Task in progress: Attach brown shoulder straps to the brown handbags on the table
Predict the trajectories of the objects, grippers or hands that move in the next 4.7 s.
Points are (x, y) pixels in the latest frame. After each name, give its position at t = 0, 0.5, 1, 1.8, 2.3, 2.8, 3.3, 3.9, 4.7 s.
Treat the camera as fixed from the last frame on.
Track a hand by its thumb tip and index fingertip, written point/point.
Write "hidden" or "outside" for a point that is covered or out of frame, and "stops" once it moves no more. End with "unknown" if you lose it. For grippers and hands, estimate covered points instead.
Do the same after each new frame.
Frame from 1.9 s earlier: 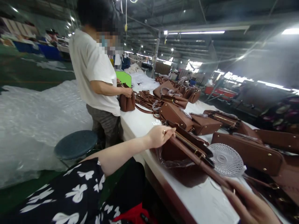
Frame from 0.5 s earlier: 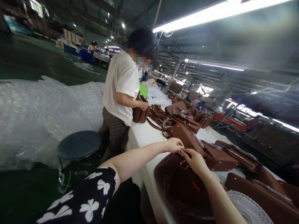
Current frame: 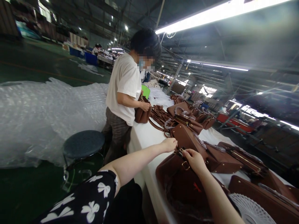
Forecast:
brown shoulder strap: (184, 154) (184, 153) (180, 154) (177, 154) outside outside outside outside outside
brown handbag with dragonfly emblem: (188, 190) (187, 189) (187, 190) (185, 194) (201, 211) (206, 216) (205, 216) (202, 213) (202, 212)
left hand: (180, 145)/(179, 149) (177, 154)/(176, 156) (177, 154)/(177, 156) (175, 154)/(175, 155) (178, 161)/(177, 162) (205, 179)/(205, 180) (240, 208)/(226, 207) (199, 172)/(191, 170) (209, 187)/(195, 179)
right hand: (183, 150)/(182, 154) (183, 150)/(182, 153) (180, 151)/(179, 155) (179, 155)/(176, 157) (220, 200)/(213, 186) outside/(237, 220) outside/(249, 217) (248, 223)/(242, 214) outside/(243, 218)

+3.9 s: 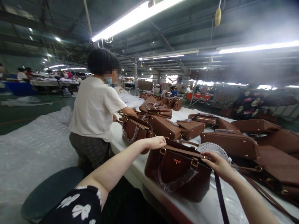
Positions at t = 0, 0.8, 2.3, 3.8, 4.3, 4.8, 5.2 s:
brown shoulder strap: (215, 173) (216, 175) (212, 167) (173, 143) (160, 144) (162, 143) (164, 143)
left hand: (167, 145)/(162, 148) (176, 151)/(167, 152) (162, 151)/(165, 149) (161, 145)/(164, 145) (162, 146)/(163, 145) (163, 147)/(168, 145) (164, 146)/(166, 146)
right hand: (202, 158)/(201, 155) (203, 159)/(202, 156) (213, 169)/(211, 169) (174, 144)/(172, 141) (166, 145)/(165, 145) (169, 146)/(169, 146) (169, 147)/(169, 146)

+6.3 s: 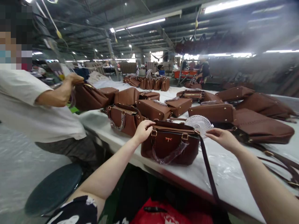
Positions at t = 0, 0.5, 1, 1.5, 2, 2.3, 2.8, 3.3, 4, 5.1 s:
brown shoulder strap: (202, 142) (205, 155) (205, 155) (205, 155) (205, 155) (205, 155) (205, 155) (205, 155) (205, 155) (176, 127)
left hand: (151, 127)/(155, 126) (220, 177)/(225, 173) unknown
right hand: (206, 136)/(206, 136) (217, 166)/(216, 159) (218, 164)/(219, 158) (215, 161)/(218, 156) (216, 162)/(219, 157) (215, 164)/(217, 157) (215, 164)/(216, 163) (216, 163)/(217, 163) (188, 173)/(181, 162) (155, 120)/(157, 123)

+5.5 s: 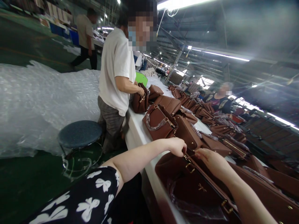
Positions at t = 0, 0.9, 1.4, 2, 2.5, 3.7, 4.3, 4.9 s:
brown shoulder strap: (208, 174) outside hidden hidden (184, 151) (180, 150) stops
brown handbag with dragonfly emblem: (196, 190) (187, 181) (189, 178) (195, 190) (192, 190) (193, 188) (192, 188) (187, 183)
left hand: (182, 156)/(184, 155) (188, 156)/(184, 155) (186, 150)/(184, 151) (188, 150)/(187, 152) (185, 154)/(183, 150) (177, 150)/(178, 150) (178, 151)/(179, 149) unknown
right hand: (197, 154)/(196, 158) (194, 156)/(190, 156) (192, 154)/(189, 153) (192, 155)/(187, 152) (193, 147)/(188, 149) (182, 150)/(182, 155) (184, 150)/(183, 155) (181, 146)/(179, 149)

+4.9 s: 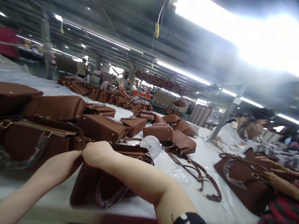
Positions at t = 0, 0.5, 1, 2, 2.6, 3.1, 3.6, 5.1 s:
brown shoulder strap: (92, 157) (97, 154) (99, 154) (102, 156) (98, 158) (97, 157) (98, 156) (137, 158)
brown handbag with dragonfly emblem: (110, 182) (111, 179) (112, 179) (120, 181) (118, 182) (118, 180) (118, 180) (125, 175)
right hand: (82, 156)/(83, 160) (90, 152)/(89, 150) (98, 149)/(99, 146) (99, 150)/(102, 150) (92, 159)/(94, 159) (91, 160)/(95, 161) (93, 160)/(94, 161) (132, 159)/(135, 156)

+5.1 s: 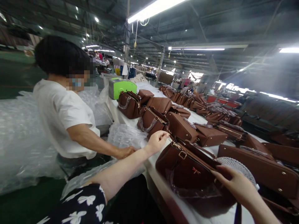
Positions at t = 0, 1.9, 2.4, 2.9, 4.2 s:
brown shoulder strap: (217, 172) outside outside outside (203, 197)
left hand: (169, 135)/(170, 137) (156, 177)/(152, 180) outside outside (249, 190)/(237, 186)
right hand: (211, 169)/(213, 168) outside outside outside (241, 192)/(239, 202)

